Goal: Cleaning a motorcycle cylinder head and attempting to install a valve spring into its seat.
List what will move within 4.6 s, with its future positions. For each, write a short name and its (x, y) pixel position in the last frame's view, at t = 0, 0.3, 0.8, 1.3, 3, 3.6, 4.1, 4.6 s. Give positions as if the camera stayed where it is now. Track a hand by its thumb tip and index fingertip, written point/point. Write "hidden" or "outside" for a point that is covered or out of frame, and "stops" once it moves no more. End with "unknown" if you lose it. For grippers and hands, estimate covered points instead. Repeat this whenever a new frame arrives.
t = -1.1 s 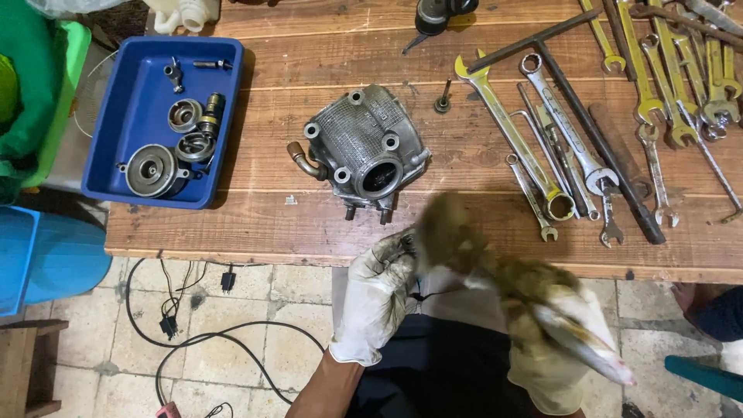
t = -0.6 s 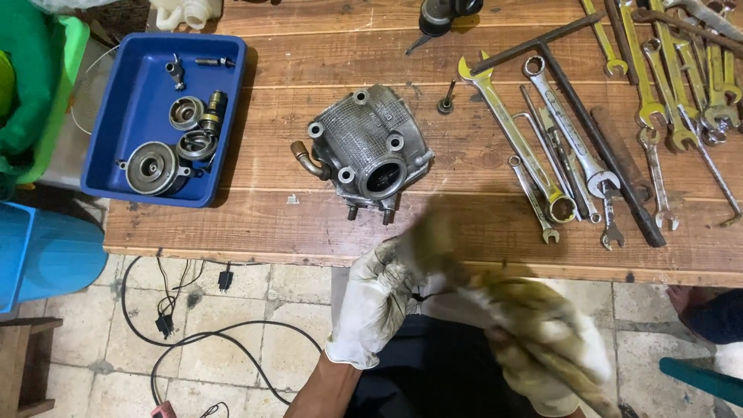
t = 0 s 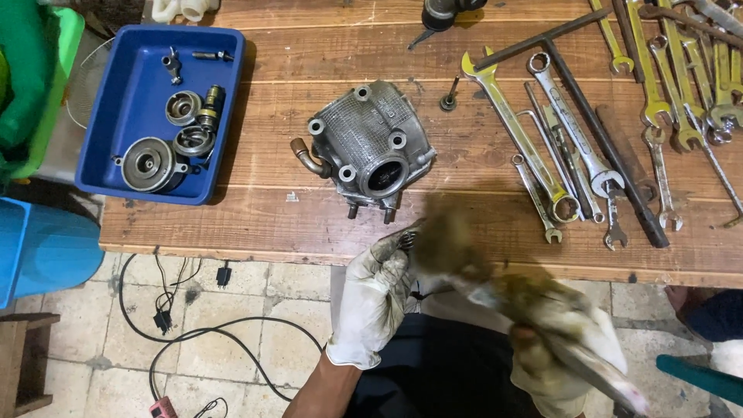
dirty paintbrush: (513, 302) (526, 294) (493, 302) (514, 290) (510, 286) (547, 281) (497, 307) (547, 280)
dark coiled valve spring: (407, 242) (413, 250) (396, 267) (412, 256) (415, 254) (416, 251) (402, 271) (418, 258)
left hand: (403, 257)/(405, 231) (422, 265)/(417, 230) (421, 265)/(416, 247) (418, 270)/(413, 233) (410, 265)/(415, 232) (428, 267)/(422, 234) (428, 271)/(421, 245) (429, 273)/(423, 232)
right hand: (527, 320)/(531, 320) (597, 277)/(599, 283) (488, 321)/(505, 309) (532, 315)/(599, 333) (514, 313)/(529, 304) (523, 250)/(530, 244) (495, 328)/(515, 315) (623, 314)/(571, 314)

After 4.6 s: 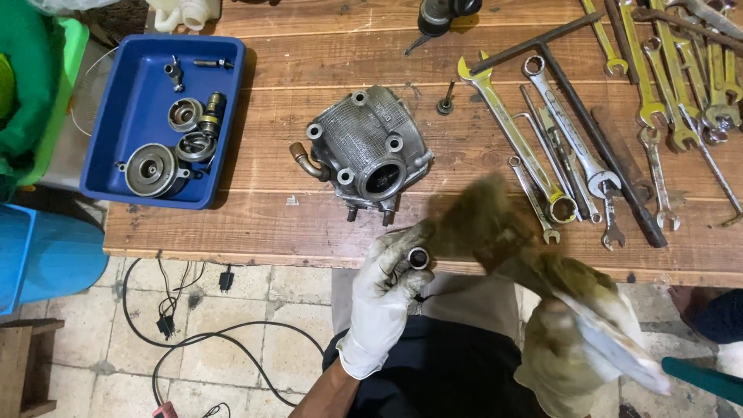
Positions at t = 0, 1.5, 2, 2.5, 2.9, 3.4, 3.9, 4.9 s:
dirty paintbrush: (546, 279) (529, 302) (530, 285) (499, 282) (521, 284) (510, 290) (520, 307) (469, 313)
left hand: (427, 272)/(421, 232) (413, 268)/(415, 235) (412, 267)/(416, 232) (409, 265)/(411, 231) (405, 263)/(416, 223) (417, 260)/(415, 221) (424, 265)/(429, 223) (399, 254)/(408, 227)
right hand: (622, 311)/(569, 311) (575, 317)/(544, 334) (577, 293)/(551, 322) (521, 313)/(524, 283) (530, 303)/(642, 342) (580, 335)/(584, 312) (518, 295)/(501, 302) (492, 349)/(528, 309)

